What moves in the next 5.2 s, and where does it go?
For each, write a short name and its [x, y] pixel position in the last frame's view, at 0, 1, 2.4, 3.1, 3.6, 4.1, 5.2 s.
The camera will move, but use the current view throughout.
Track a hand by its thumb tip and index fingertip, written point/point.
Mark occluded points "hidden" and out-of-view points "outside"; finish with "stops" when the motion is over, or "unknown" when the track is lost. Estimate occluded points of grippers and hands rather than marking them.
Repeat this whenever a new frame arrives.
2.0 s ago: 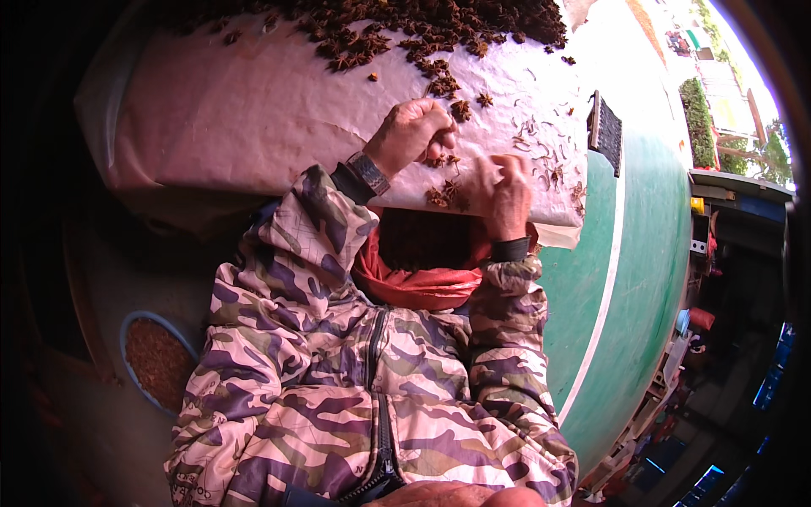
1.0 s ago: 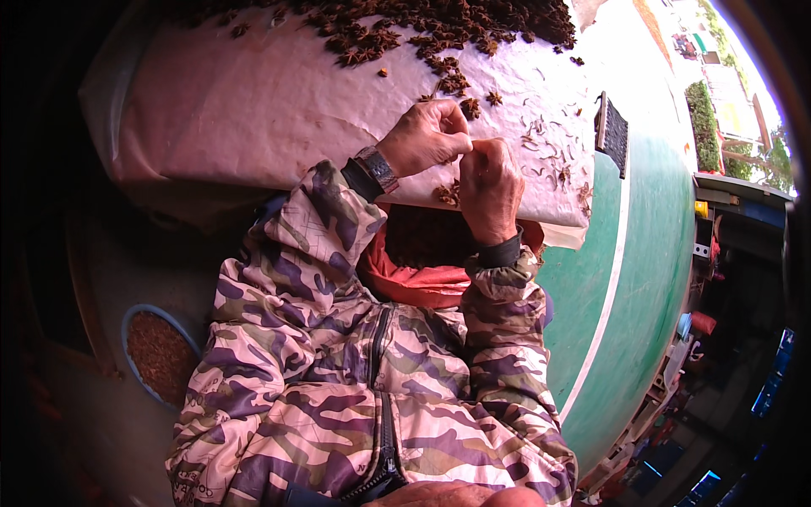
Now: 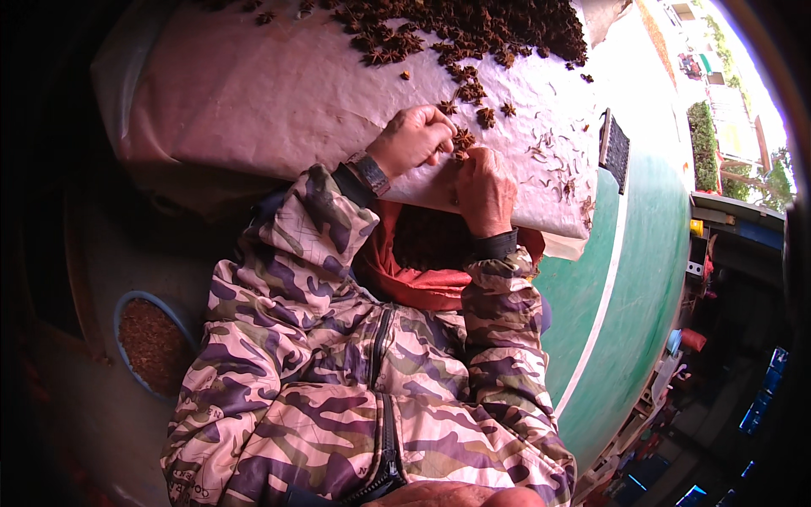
left hand: [447, 134]/[453, 132] [461, 172]/[452, 165] [460, 154]/[458, 141] [430, 152]/[429, 139] [444, 159]/[438, 154] [449, 174]/[449, 161] [440, 149]/[438, 141]
right hand: [470, 160]/[472, 155] [533, 163]/[537, 157] [544, 170]/[557, 167] [443, 159]/[450, 152] [451, 161]/[457, 160] [455, 171]/[462, 167] [455, 154]/[456, 142]

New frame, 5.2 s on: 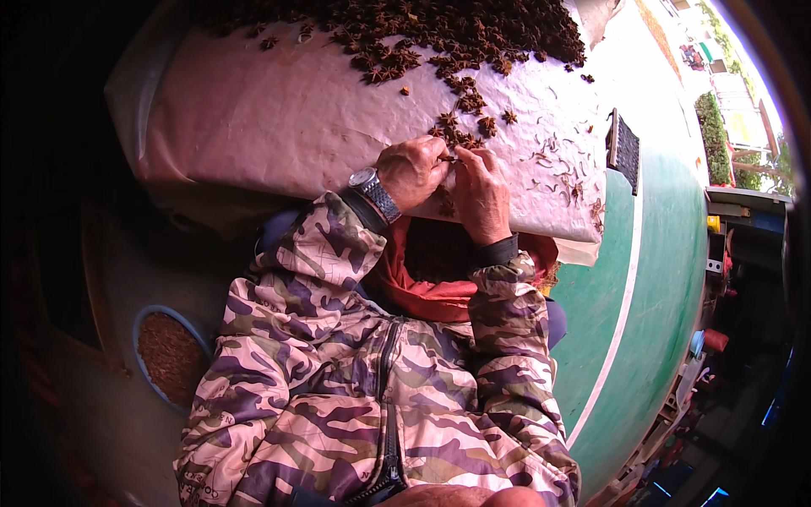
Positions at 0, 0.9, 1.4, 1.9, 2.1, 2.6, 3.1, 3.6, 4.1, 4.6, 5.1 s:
star anise pod: [487, 127] [487, 127] [487, 127] [487, 127] [487, 127] [487, 127] [487, 127] [487, 127] [487, 127] [487, 165] [485, 170]
left hand: [445, 163]/[442, 154] [449, 176]/[439, 171] [459, 195]/[452, 184] [461, 179]/[461, 169] [464, 185]/[461, 174] [476, 187]/[472, 176] [475, 163]/[470, 170] [455, 185]/[456, 178] [442, 162]/[446, 150] [447, 161]/[448, 153] [437, 139]/[441, 123]
right hand: [460, 166]/[460, 154] [513, 158]/[516, 157] [472, 147]/[472, 144] [470, 174]/[473, 171] [469, 180]/[473, 177] [484, 177]/[487, 177] [482, 180]/[487, 183] [535, 163]/[540, 158] [480, 146]/[493, 137] [494, 156]/[499, 166] [498, 168]/[501, 159]

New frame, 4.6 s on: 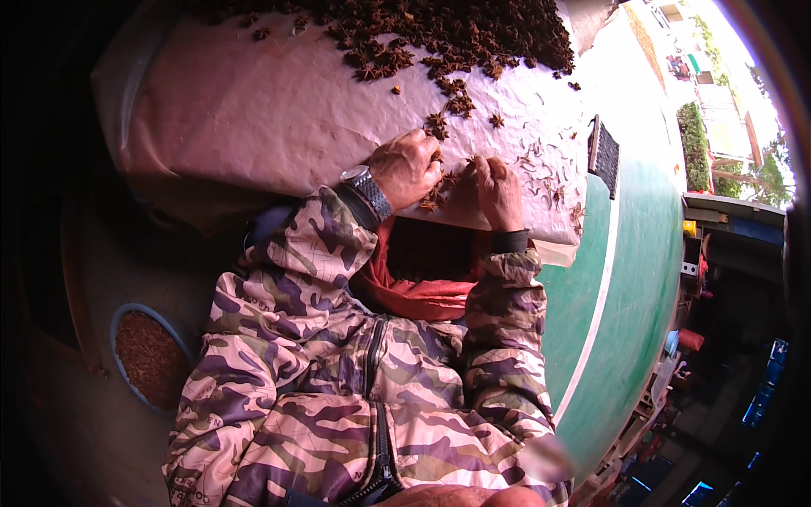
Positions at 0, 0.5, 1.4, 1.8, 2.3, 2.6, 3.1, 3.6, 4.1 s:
left hand: [433, 161]/[435, 152] [425, 139]/[430, 123] [420, 138]/[426, 121] [416, 136]/[423, 116] [428, 164]/[426, 153] [428, 137]/[435, 112] [446, 175]/[437, 168] [452, 185]/[445, 173] [456, 166]/[457, 159]
right hand: [479, 157]/[483, 167] [482, 169]/[485, 160] [474, 166]/[478, 167] [519, 172]/[515, 175] [452, 178]/[463, 164] [461, 138]/[463, 126] [469, 122]/[473, 119] [477, 145]/[476, 144] [462, 163]/[460, 167]

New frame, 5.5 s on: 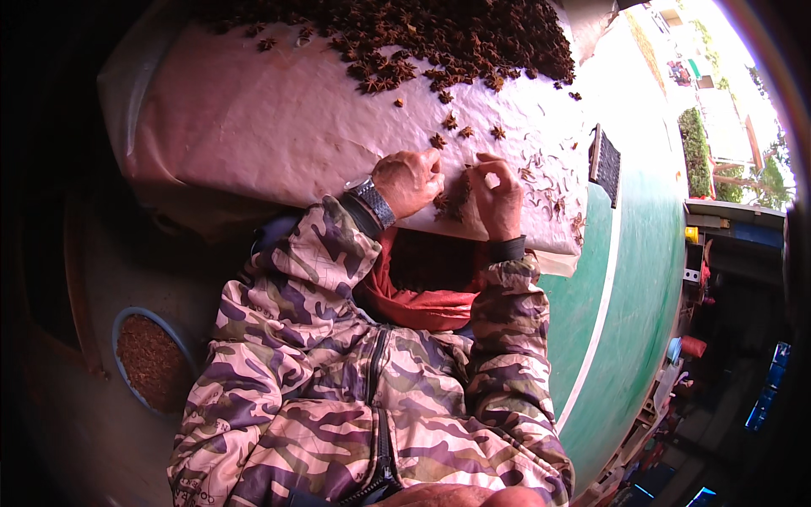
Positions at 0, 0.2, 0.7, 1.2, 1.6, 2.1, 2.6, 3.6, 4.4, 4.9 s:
star anise pod: [465, 132] [465, 132] [465, 132] [461, 137] [462, 152] [458, 157] [459, 163] hidden hidden hidden
left hand: [440, 177]/[433, 168] [438, 171]/[430, 162] [441, 166]/[433, 156] [441, 161]/[434, 151] [449, 146]/[457, 149] [444, 148]/[453, 145] [453, 163]/[456, 160] [451, 169]/[453, 138] [427, 150]/[429, 133] [434, 172]/[437, 140]
right hand: [473, 170]/[480, 169] [486, 158]/[493, 158] [474, 145]/[480, 146] [463, 137]/[470, 137] [457, 162]/[467, 165] [457, 167]/[466, 167] [467, 161]/[471, 164] [530, 155]/[530, 156] [457, 152]/[457, 150] [491, 152]/[491, 150]

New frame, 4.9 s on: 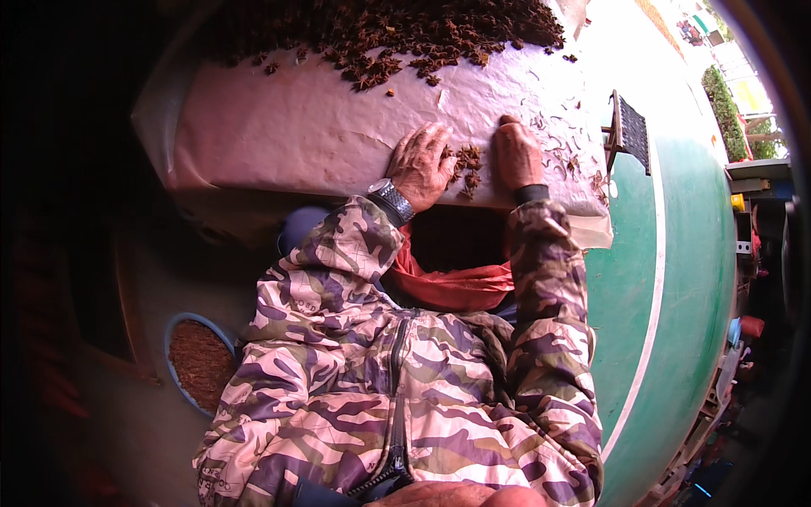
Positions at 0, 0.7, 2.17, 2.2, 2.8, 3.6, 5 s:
handful of star anise: hidden hidden [454, 104] [457, 104] [473, 125] [480, 118] [456, 118]
left hand: [452, 160]/[447, 128] [475, 214]/[484, 183] [459, 101]/[451, 68] [457, 101]/[451, 70] [470, 144]/[469, 114] [461, 146]/[480, 128] [460, 137]/[472, 147]
right hand: [506, 131]/[506, 130] [525, 138]/[538, 123] [512, 153]/[527, 141] [512, 153]/[527, 142] [500, 147]/[510, 129] [509, 147]/[508, 140] [512, 140]/[508, 132]

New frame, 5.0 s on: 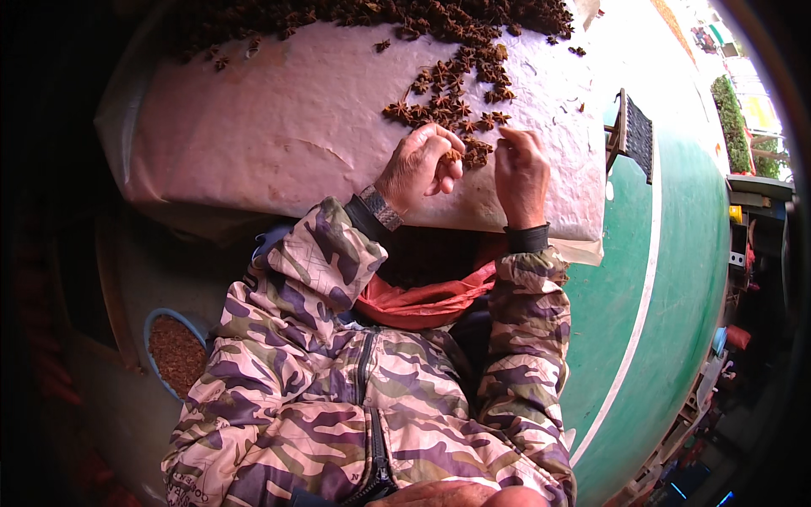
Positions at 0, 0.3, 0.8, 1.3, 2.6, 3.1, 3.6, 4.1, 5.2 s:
left hand: [446, 139]/[459, 149] [456, 148]/[464, 151] [468, 162]/[456, 160] [472, 176]/[460, 172] [460, 176]/[455, 176] [456, 179]/[449, 181] [460, 191]/[455, 191] [428, 165]/[428, 152] [450, 168]/[434, 169]
right hand: [505, 143]/[501, 133] [491, 153]/[493, 151] [473, 171]/[480, 169] [494, 171]/[498, 168] [490, 177]/[494, 169] [459, 196]/[460, 177] [504, 173]/[509, 160] [484, 157]/[496, 141] [450, 175]/[458, 170]

